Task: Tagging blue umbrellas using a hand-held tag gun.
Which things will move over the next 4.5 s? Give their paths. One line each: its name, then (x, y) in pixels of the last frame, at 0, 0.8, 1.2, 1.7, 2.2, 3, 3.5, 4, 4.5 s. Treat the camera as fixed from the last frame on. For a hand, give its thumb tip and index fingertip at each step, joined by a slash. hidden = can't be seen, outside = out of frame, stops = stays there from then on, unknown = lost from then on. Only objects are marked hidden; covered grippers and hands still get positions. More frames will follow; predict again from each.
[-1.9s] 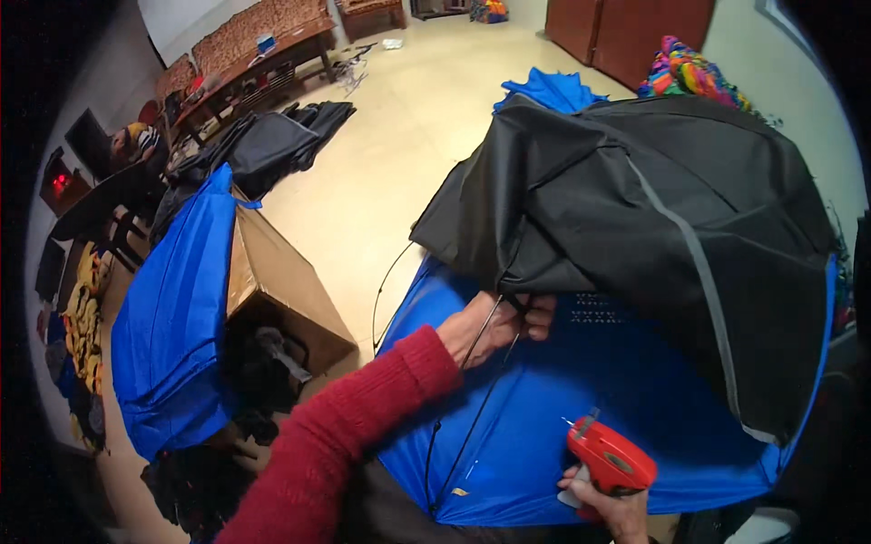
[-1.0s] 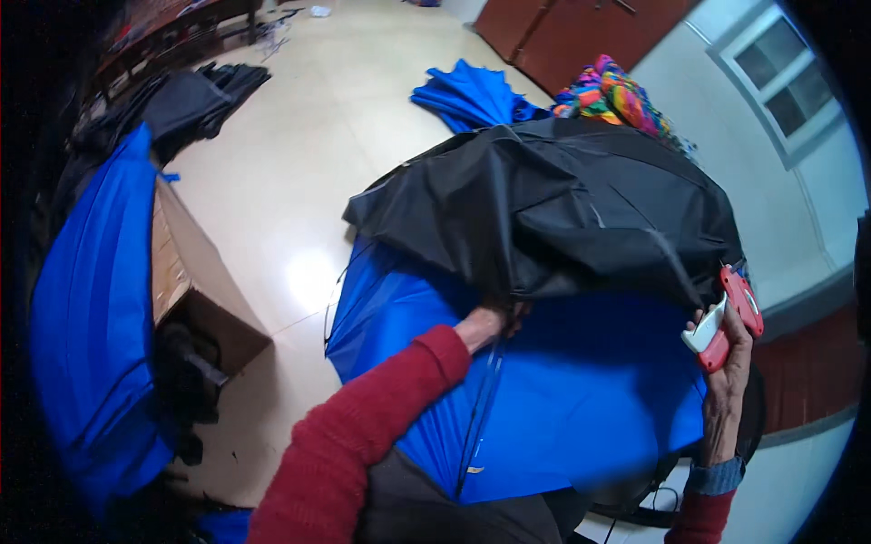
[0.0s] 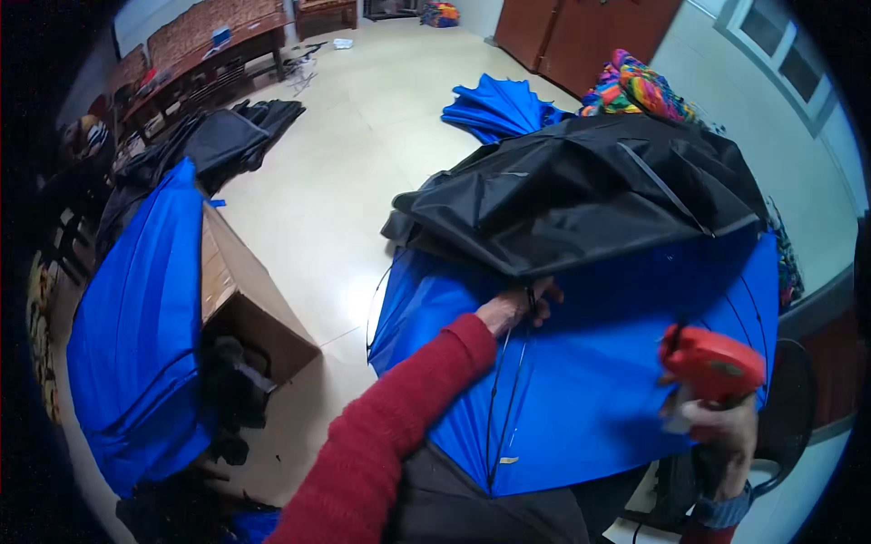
red and white tag gun: (708, 370) (565, 296) (557, 299) (558, 299) (554, 298) (565, 290) (569, 317) (546, 360) (541, 366)
blue and black double-layer umbrella: (578, 286) (584, 312) (584, 313) (581, 308) (576, 306) (577, 309) (595, 283) stops
left hand: (544, 272)/(551, 284) (529, 280)/(530, 300) (524, 276)/(528, 269) (524, 272)/(525, 298) (520, 276)/(522, 299) (531, 270)/(525, 296) (513, 281)/(526, 300) (498, 338)/(501, 357) (494, 342)/(494, 364)
right hand: (674, 398)/(681, 341) (554, 294)/(550, 288) (548, 294)/(541, 286) (554, 293)/(541, 281) (549, 290)/(537, 280) (553, 282)/(547, 282) (561, 314)/(550, 309) (528, 364)/(523, 358) (527, 369)/(516, 364)

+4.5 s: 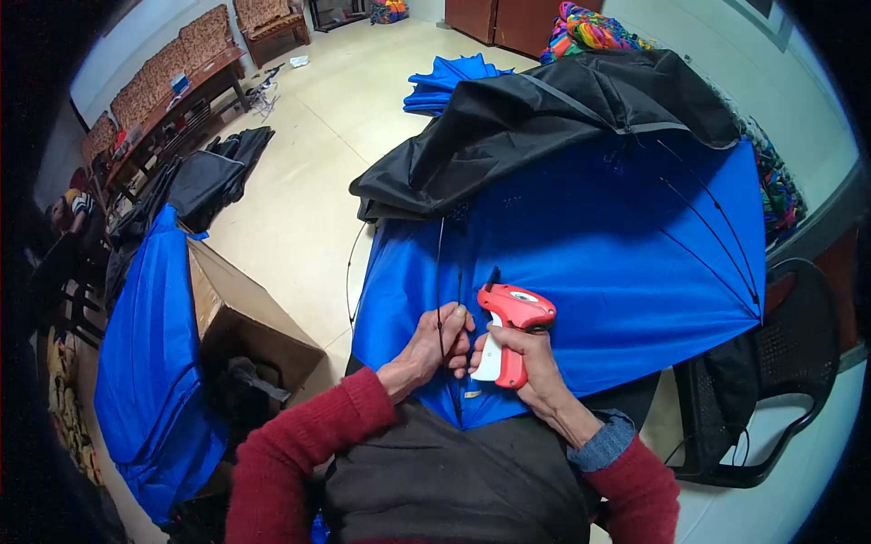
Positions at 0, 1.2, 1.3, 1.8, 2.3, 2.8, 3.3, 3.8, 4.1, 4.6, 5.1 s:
red and white tag gun: (513, 324) (504, 327) (501, 326) (509, 324) (744, 280) (479, 396) (481, 391) (497, 390) (561, 264) (547, 229) (546, 241)
blue and black double-layer umbrella: (558, 224) (573, 220) (568, 224) (569, 225) (576, 199) (567, 219) (547, 214) (526, 214) (555, 234) (568, 233) (571, 240)
left hand: (464, 306)/(470, 329) (459, 318)/(462, 342) (458, 318)/(459, 341) (468, 323)/(466, 346) (382, 226)/(375, 249) (517, 286)/(555, 201) (297, 188)/(304, 204) (450, 201)/(454, 213) (488, 221)/(494, 238) (501, 221)/(507, 238) (496, 223)/(499, 243)
right hand: (497, 328)/(488, 325) (489, 328)/(471, 334) (490, 328)/(472, 333) (490, 333)/(485, 333) (714, 324)/(685, 287) (455, 429)/(459, 420) (462, 414)/(460, 404) (477, 414)/(476, 403) (541, 268)/(537, 272) (534, 217)/(527, 216) (536, 232)/(523, 227)

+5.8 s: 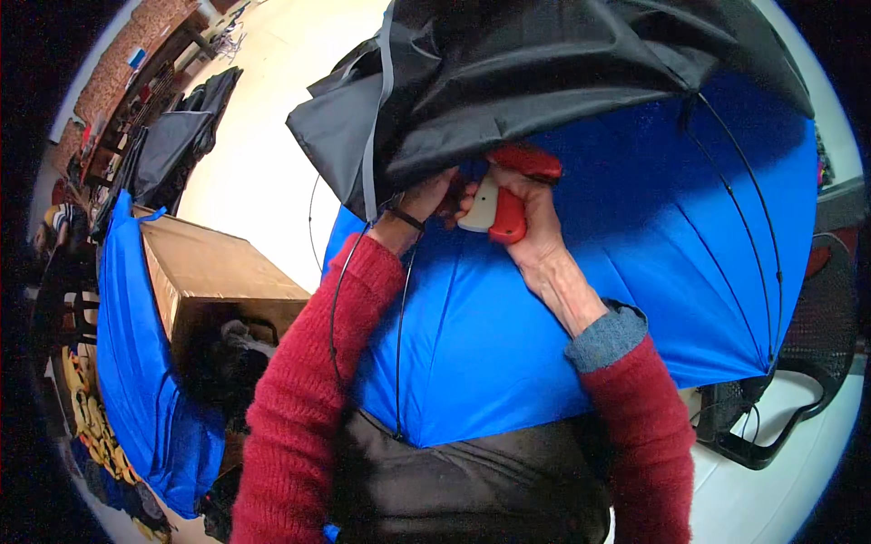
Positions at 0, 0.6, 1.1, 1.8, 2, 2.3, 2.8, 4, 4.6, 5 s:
red and white tag gun: (512, 186) (516, 184) (520, 171) (501, 291) (497, 287) (498, 293) (485, 291) (590, 337) (478, 369) (461, 377)
blue and black double-layer umbrella: (558, 177) (552, 183) (555, 178) (573, 155) (562, 150) (565, 156) (572, 148) (557, 144) (580, 150) (593, 145)
left hand: (460, 154)/(471, 172) (458, 153)/(469, 182) (467, 153)/(474, 173) (431, 263)/(446, 286) (425, 258)/(441, 283) (426, 260)/(436, 290) (420, 267)/(427, 296) (396, 235)/(395, 267) (259, 125)/(260, 110) outside
right hand: (501, 172)/(484, 164) (498, 169)/(482, 168) (494, 164)/(492, 169) (476, 298)/(472, 297) (473, 295)/(469, 294) (476, 306)/(466, 293) (464, 307)/(450, 297) (564, 355)/(538, 332) (457, 397)/(451, 367) (433, 403)/(429, 383)

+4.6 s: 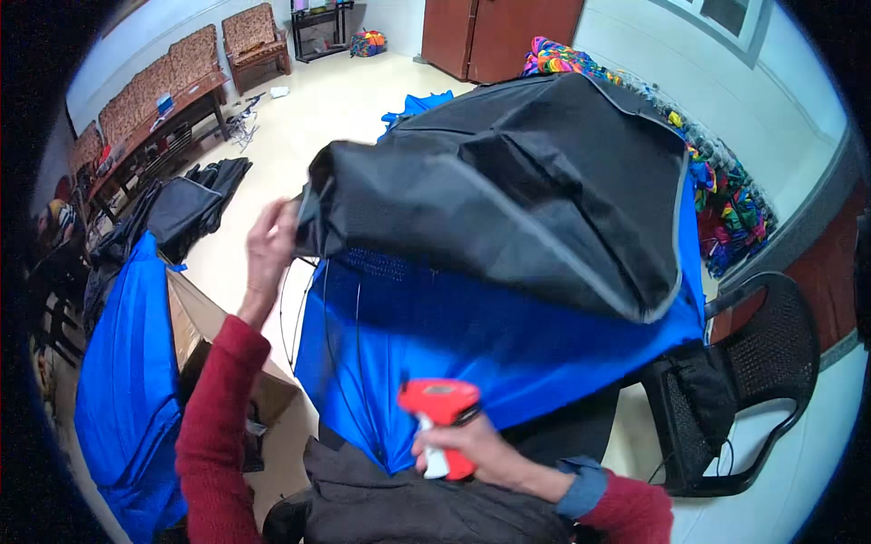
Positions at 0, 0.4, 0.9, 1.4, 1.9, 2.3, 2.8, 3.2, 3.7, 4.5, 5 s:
red and white tag gun: (441, 416) (427, 426) (437, 424) (468, 338) (477, 268) (469, 285) (466, 291) (460, 286) (473, 280) (453, 360) (449, 356)
blue and black double-layer umbrella: (504, 258) (504, 252) (480, 256) (473, 273) (474, 271) (486, 274) (489, 278) (492, 276) (488, 270) (488, 255) (497, 259)
left hand: (298, 224)/(296, 213) (430, 107)/(429, 115) (361, 251)/(375, 261) (422, 260)/(428, 273) (435, 256)/(442, 279) (433, 263)/(439, 286) (430, 270)/(435, 291) (426, 269)/(433, 293) (425, 263)/(434, 272) (398, 339)/(409, 356) (406, 346)/(410, 364)
right hand: (425, 435)/(420, 418) (406, 443)/(402, 433) (416, 440)/(413, 435) (450, 346)/(451, 347) (462, 259)/(459, 253) (455, 278)/(449, 278) (454, 281)/(445, 277) (451, 272)/(441, 278) (457, 275)/(451, 280) (433, 369)/(431, 363) (441, 365)/(428, 361)

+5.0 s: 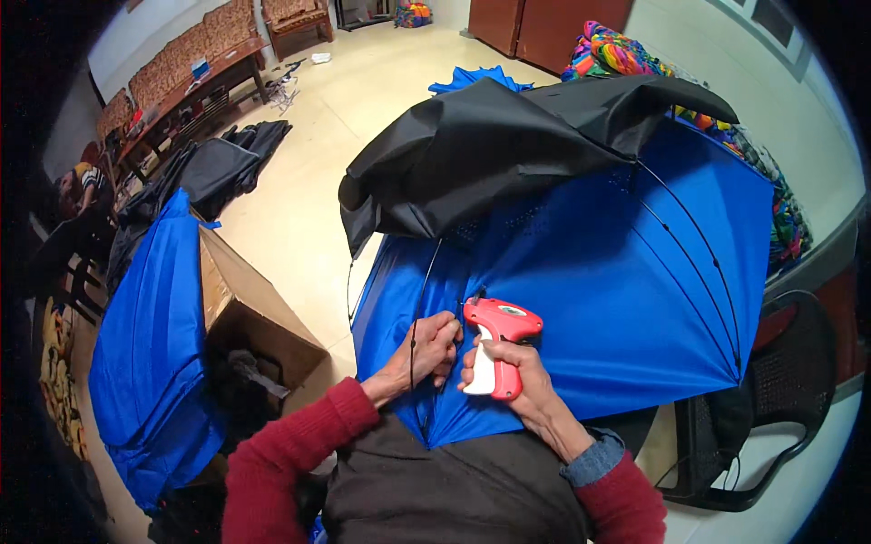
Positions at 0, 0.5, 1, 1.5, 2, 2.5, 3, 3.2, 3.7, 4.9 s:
red and white tag gun: (499, 337) (497, 334) (507, 333) (701, 291) (503, 391) (545, 291) (534, 256) (533, 260) (545, 258) (540, 265)
blue and black double-layer umbrella: (558, 245) (555, 247) (566, 248) (558, 218) (549, 235) (527, 270) (522, 273) (523, 274) (529, 276) (539, 281)
left hand: (455, 322)/(457, 341) (452, 319)/(453, 339) (462, 316)/(459, 336) (334, 240)/(339, 250) (429, 198)/(438, 202) (483, 225)/(488, 240) (494, 230)/(504, 249) (497, 231)/(510, 257) (496, 231)/(507, 260) (504, 242)/(513, 269)
right hand: (491, 346)/(477, 341) (488, 339)/(474, 336) (489, 343)/(481, 338) (663, 326)/(642, 301) (477, 414)/(475, 397) (529, 298)/(526, 299) (522, 227)/(522, 226) (519, 240)/(519, 237) (530, 240)/(530, 237) (527, 249)/(518, 248)

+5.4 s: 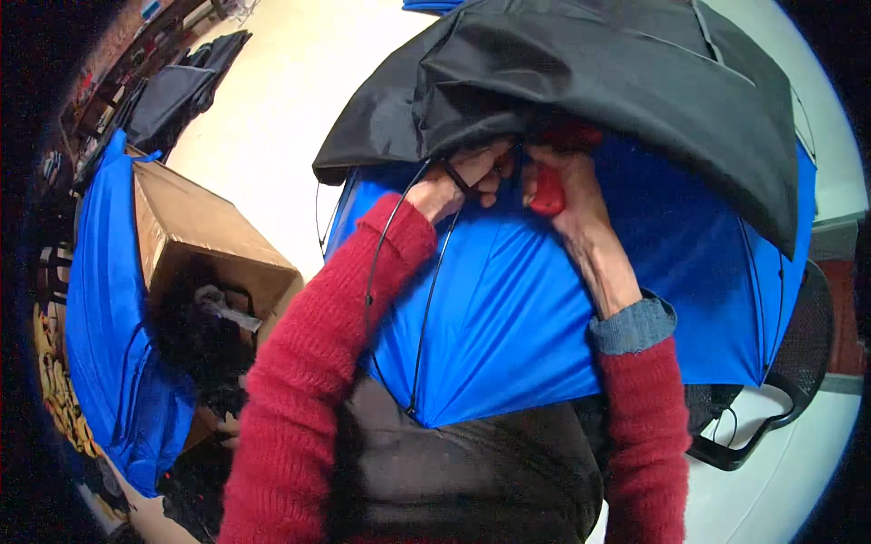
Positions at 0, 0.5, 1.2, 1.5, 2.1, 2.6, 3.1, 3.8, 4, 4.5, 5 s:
red and white tag gun: (555, 159) (554, 266) (533, 263) (536, 262) (516, 249) (543, 334) (549, 190) (553, 193) (556, 201) (571, 253) (539, 334)
blue and black double-layer umbrella: (565, 184) (589, 157) (571, 153) (574, 150) (589, 160) (666, 132) outside outside outside hidden outside
left hand: (505, 136)/(510, 163) (468, 228)/(487, 251) (465, 219)/(468, 252) (467, 224)/(469, 256) (469, 236)/(465, 265) (476, 139)/(470, 178) unknown
right hand: (534, 147)/(531, 153) (533, 270)/(521, 261) (504, 268)/(501, 259) (517, 269)/(504, 259) (497, 261)/(492, 258) (505, 410)/(489, 363) (533, 212)/(536, 189) (527, 206)/(538, 182) (518, 223)/(533, 191) (512, 310)/(532, 243) (540, 397)/(544, 318)

